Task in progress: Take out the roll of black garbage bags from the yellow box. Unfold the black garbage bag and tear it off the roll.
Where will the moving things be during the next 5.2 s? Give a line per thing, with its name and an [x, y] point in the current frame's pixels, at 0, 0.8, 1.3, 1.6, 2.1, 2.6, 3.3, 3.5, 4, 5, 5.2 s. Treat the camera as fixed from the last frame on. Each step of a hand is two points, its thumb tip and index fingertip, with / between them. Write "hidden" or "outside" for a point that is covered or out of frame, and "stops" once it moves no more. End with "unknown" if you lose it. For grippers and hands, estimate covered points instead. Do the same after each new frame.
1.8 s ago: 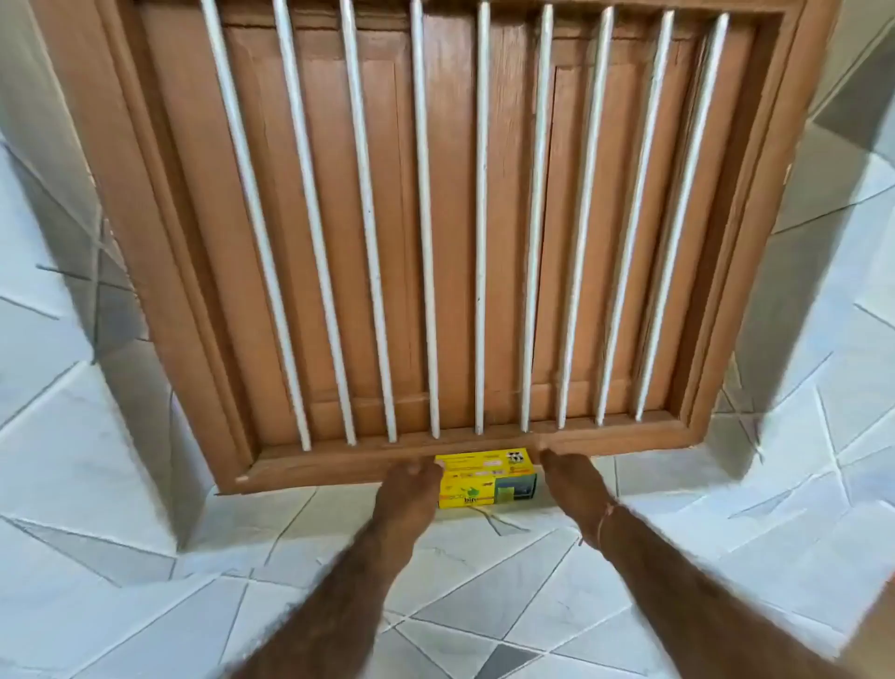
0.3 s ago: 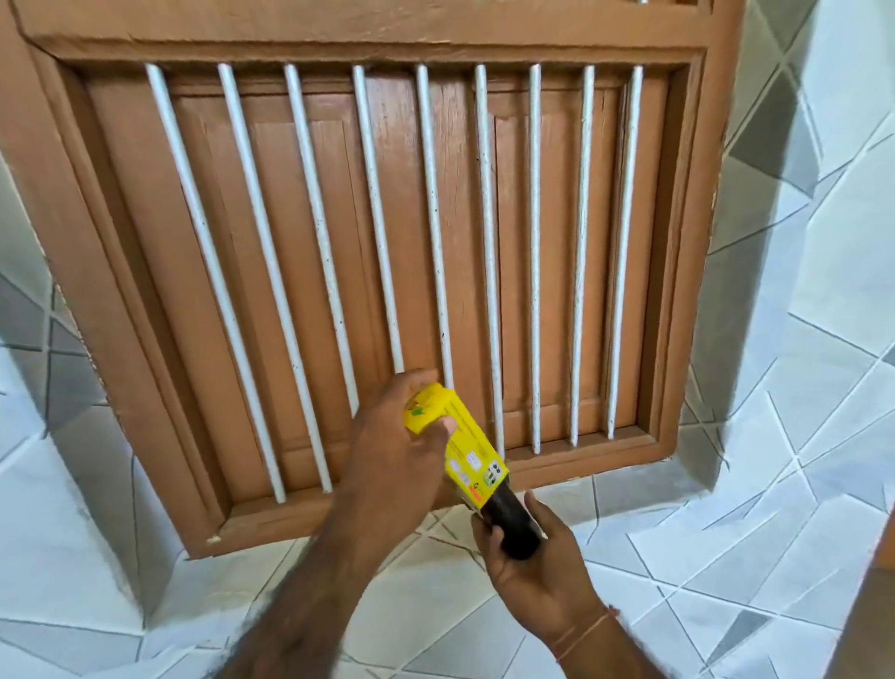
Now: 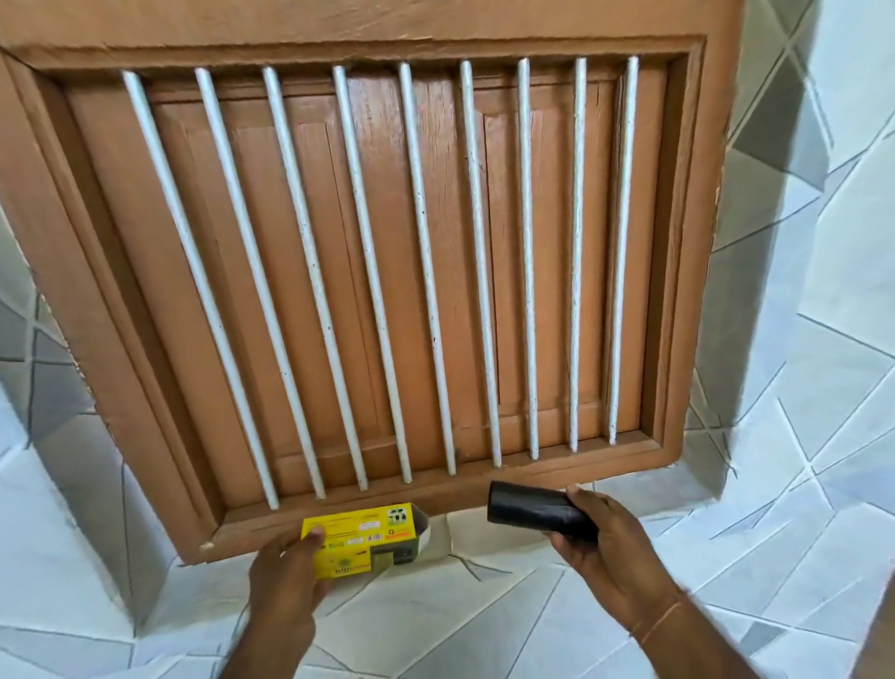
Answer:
yellow garbage bag box: [361, 540] [308, 555] stops
roll of black garbage bags: [543, 510] [466, 541] [454, 537] [485, 570] [524, 603] [535, 589] [536, 560] [552, 560] [522, 561] [496, 582] [499, 581]
black garbage bag: hidden hidden hidden [413, 551] [368, 598] [406, 632] [409, 634] [388, 611] [413, 662] [395, 634] [380, 639]
left hand: [324, 528]/[319, 521] [454, 534]/[463, 525] [413, 519]/[422, 541] [355, 528]/[373, 540] [193, 568]/[183, 564] [422, 532]/[394, 572] [451, 535]/[433, 561] [397, 536]/[379, 556] [460, 581]/[467, 578] [443, 524]/[429, 556] [442, 529]/[423, 558]
right hand: [563, 493]/[562, 490] [472, 522]/[479, 492] [449, 538]/[434, 530] [475, 521]/[445, 519] [485, 566]/[472, 558] [499, 541]/[472, 549] [505, 536]/[478, 534] [520, 541]/[497, 534] [486, 535]/[462, 532] [449, 548]/[449, 517] [454, 548]/[451, 518]

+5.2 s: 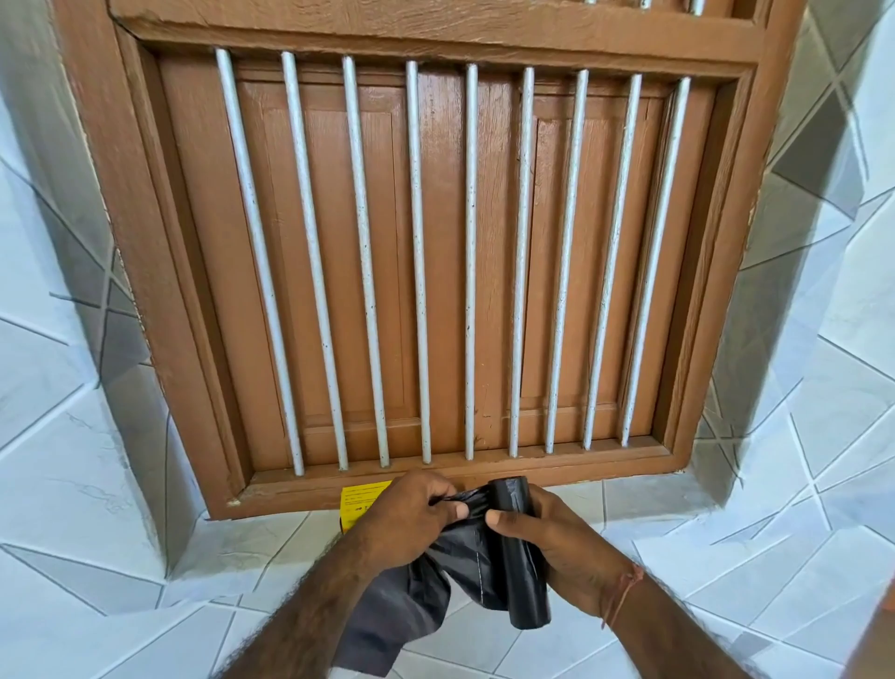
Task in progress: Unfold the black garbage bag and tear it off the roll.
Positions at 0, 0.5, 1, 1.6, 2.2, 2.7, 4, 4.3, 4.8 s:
yellow garbage bag box: [364, 503] [364, 503] [364, 503] [410, 504] [446, 506] [454, 494] [473, 472] stops
roll of black garbage bags: [520, 553] [512, 538] [496, 529] [551, 508] [573, 469] [525, 473] hidden hidden hidden
black garbage bag: [406, 595] [422, 606] [420, 610] [373, 612] [409, 591] [424, 589] [450, 574] [440, 580] [437, 594]
left hand: [467, 503]/[448, 527] [475, 490]/[463, 518] [455, 486]/[452, 501] [418, 540]/[409, 482] [438, 528]/[472, 458] [467, 521]/[473, 436] [504, 498]/[484, 421] [502, 494]/[481, 417] [495, 487]/[478, 416]
right hand: [482, 518]/[476, 493] [480, 473]/[476, 482] [463, 469]/[464, 483] [552, 462]/[540, 466] [579, 464]/[593, 441] [528, 471]/[540, 447] [493, 459]/[495, 457] [483, 463]/[490, 462] [476, 479]/[473, 466]

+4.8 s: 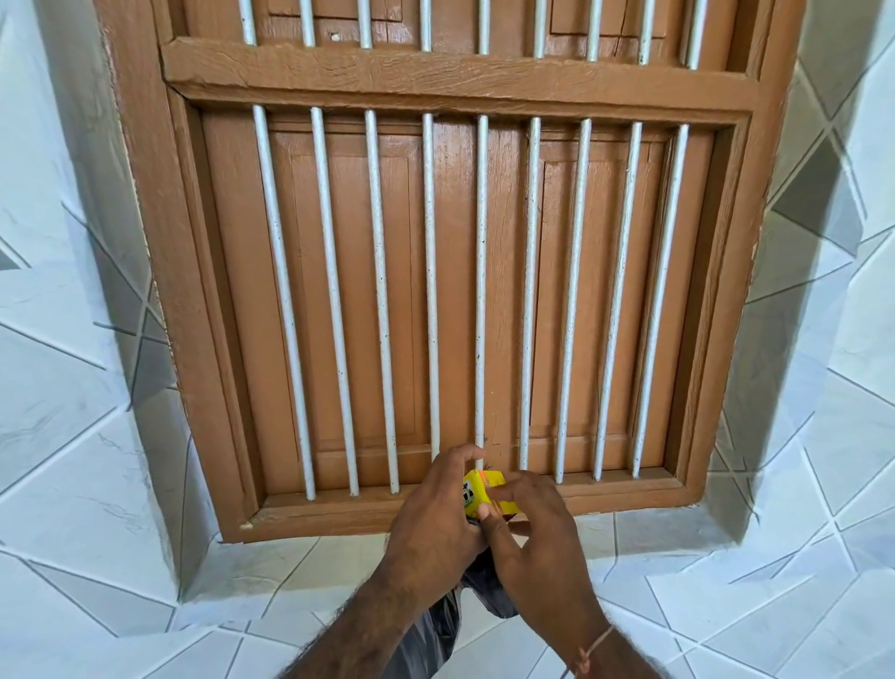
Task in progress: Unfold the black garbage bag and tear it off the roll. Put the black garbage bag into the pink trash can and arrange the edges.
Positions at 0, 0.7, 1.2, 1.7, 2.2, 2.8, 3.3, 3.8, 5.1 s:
yellow garbage bag box: [482, 496] [492, 518] [474, 531] [479, 544] stops
black garbage bag: [445, 623] [420, 632] [404, 631] [437, 553] [337, 636] outside hidden hidden hidden
left hand: [504, 515]/[487, 443] [459, 544]/[457, 523] [425, 520]/[430, 519] [418, 440]/[433, 443] [209, 378]/[218, 390] outside unknown
right hand: [484, 507]/[482, 493] [547, 513]/[541, 526] [510, 520]/[513, 507] [391, 644]/[390, 618] outside outside unknown

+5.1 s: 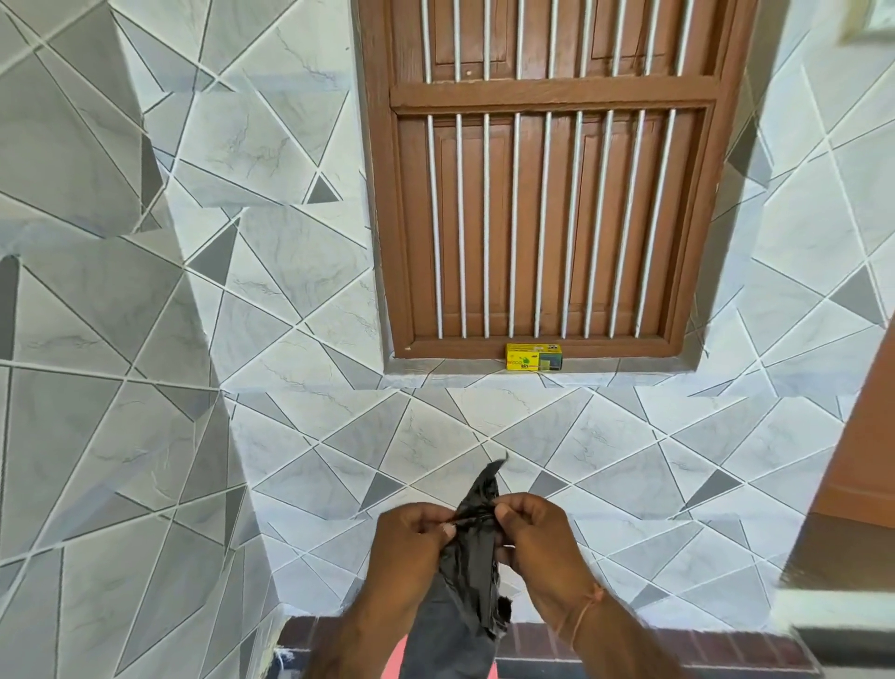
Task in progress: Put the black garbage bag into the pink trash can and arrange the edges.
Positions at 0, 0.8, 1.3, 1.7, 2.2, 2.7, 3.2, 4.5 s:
black garbage bag: [470, 581] [464, 590] [478, 598] [476, 569] [466, 594] [474, 584] [467, 515] [506, 453]
left hand: [448, 537]/[460, 527] [422, 535]/[438, 530] [475, 541]/[459, 516] [410, 508]/[414, 508] [434, 511]/[476, 496] [434, 553]/[445, 539] [351, 537]/[346, 505] [365, 438]/[371, 400]
right hand: [499, 515]/[487, 518] [532, 528]/[516, 509] [494, 496]/[499, 535] [558, 544]/[554, 525] [510, 545]/[481, 548] [532, 551]/[534, 546] [565, 534]/[582, 535] [642, 436]/[635, 419]

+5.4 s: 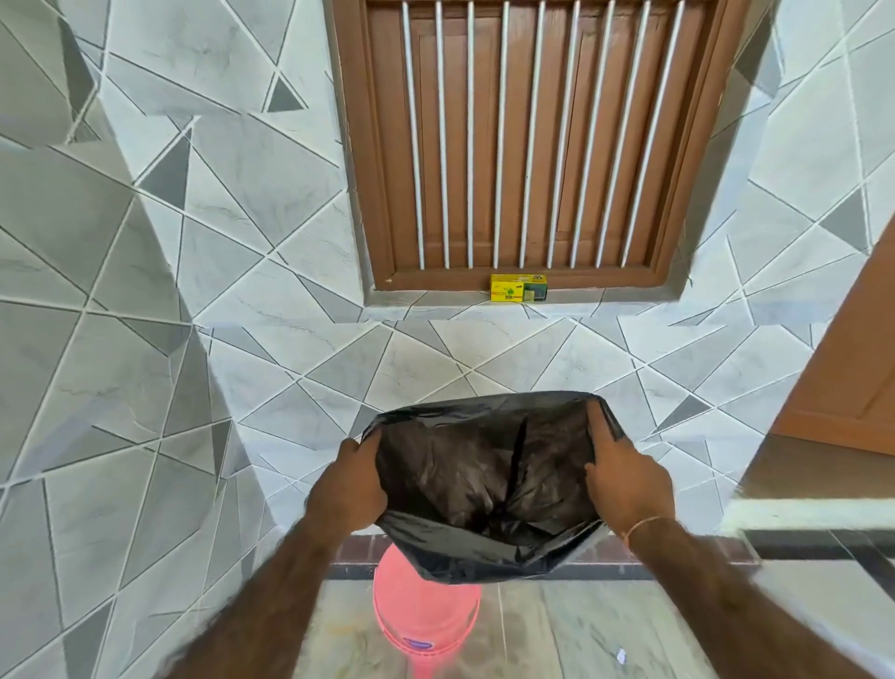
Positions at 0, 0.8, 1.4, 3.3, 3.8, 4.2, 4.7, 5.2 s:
black garbage bag: [485, 483] [496, 563] [530, 490] [371, 501] [402, 497] [423, 503] [417, 559] [420, 581]
left hand: [376, 484]/[383, 428] [400, 514]/[393, 491] [409, 508]/[412, 444] unknown
right hand: [596, 460]/[594, 398] [611, 551]/[602, 548] [640, 471]/[652, 462] [443, 450]/[441, 444] [464, 497]/[472, 465] [478, 513]/[492, 490] [459, 575]/[463, 561] [474, 598]/[494, 571]

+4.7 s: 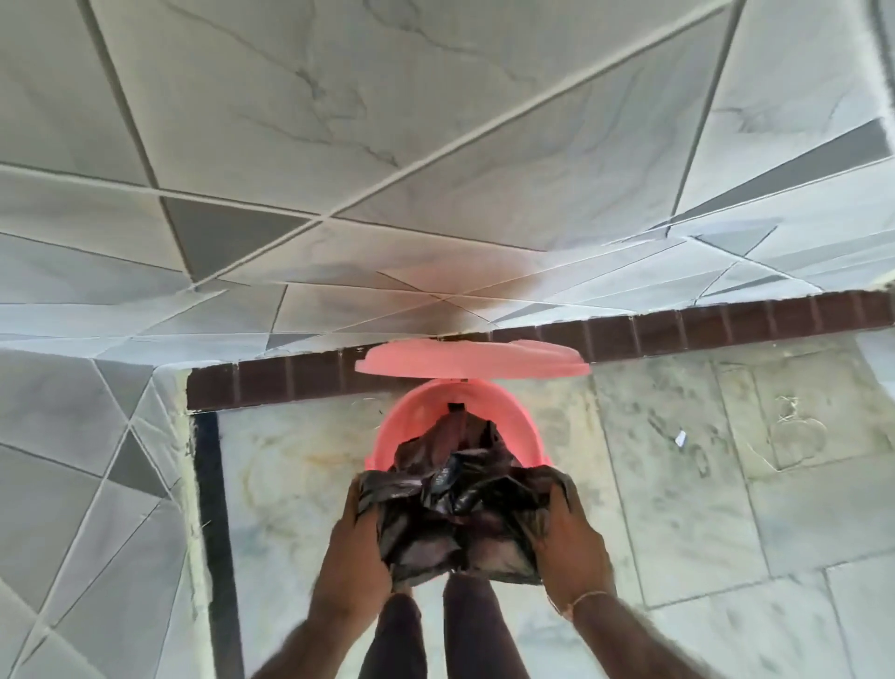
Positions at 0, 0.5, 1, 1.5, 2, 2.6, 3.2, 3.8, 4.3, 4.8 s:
black garbage bag: [459, 507] [458, 501] [458, 481] [460, 457] stops
left hand: [401, 534]/[408, 499] [355, 521]/[351, 474] [372, 488]/[360, 462] [402, 405]/[400, 416] [394, 381]/[393, 404] [369, 447]/[377, 450] [362, 462]/[378, 460] [365, 440]/[377, 462] [436, 447]/[444, 439] [409, 419]/[401, 443]
right hand: [544, 519]/[541, 480] [553, 510]/[583, 460] [554, 480]/[581, 443] [552, 404]/[548, 407] [533, 395]/[522, 415] [551, 439]/[543, 441] [585, 484]/[568, 459] [549, 481]/[538, 471] [476, 465]/[469, 454] [487, 443]/[492, 464]

